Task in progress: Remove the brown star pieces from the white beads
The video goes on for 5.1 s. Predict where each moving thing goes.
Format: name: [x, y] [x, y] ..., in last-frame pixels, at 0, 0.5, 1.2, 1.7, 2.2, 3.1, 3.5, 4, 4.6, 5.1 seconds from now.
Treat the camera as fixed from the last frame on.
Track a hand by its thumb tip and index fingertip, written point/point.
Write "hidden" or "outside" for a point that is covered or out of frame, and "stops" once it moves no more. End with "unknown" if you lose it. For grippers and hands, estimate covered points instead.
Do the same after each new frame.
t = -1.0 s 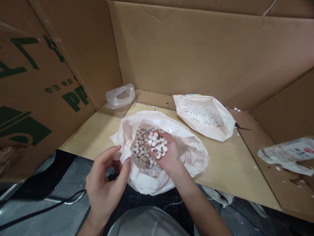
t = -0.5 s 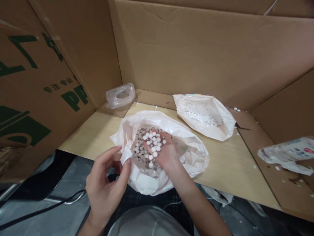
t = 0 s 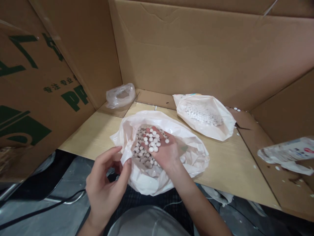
handful of white beads: [153, 140] [152, 141] [156, 143] [156, 142] [155, 143] [153, 147] [153, 146] [153, 142] [152, 148] [153, 144]
right hand: [163, 133]/[154, 127] [161, 133]/[153, 127] [156, 132]/[152, 132] [156, 132]/[151, 133] [156, 134]/[149, 132] [148, 139]/[147, 135] [148, 142]/[146, 135] [145, 147]/[147, 129] [151, 141]/[146, 132] [153, 138]/[150, 133]

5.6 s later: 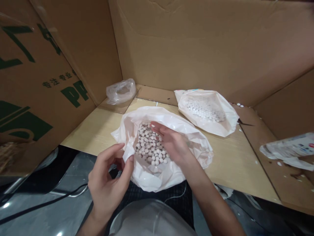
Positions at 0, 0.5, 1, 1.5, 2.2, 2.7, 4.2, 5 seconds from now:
large white plastic bag of beads: [162, 149] [161, 149] [154, 146] [152, 144] [151, 144] [150, 142] [155, 146] [154, 146]
left hand: [131, 158]/[120, 145] [130, 156]/[117, 144] [123, 151]/[104, 141] [121, 147]/[100, 136] [122, 147]/[102, 136] [121, 147]/[100, 134] [127, 152]/[110, 139] [124, 152]/[107, 141]
right hand: [158, 129]/[153, 125] [132, 149]/[129, 135] [126, 143]/[125, 136] [145, 148]/[142, 141] unknown

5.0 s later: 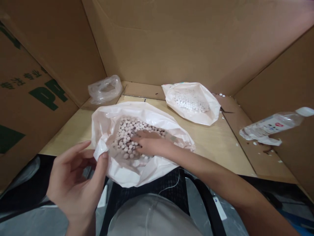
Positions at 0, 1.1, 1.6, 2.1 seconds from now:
large white plastic bag of beads: [140, 143] [142, 142] [130, 73] [114, 39]
left hand: [108, 153]/[85, 143] [97, 137]/[84, 124] [60, 24]/[50, 20] unknown
right hand: [137, 150]/[131, 142] [178, 137]/[177, 140] [181, 39]/[187, 43] unknown

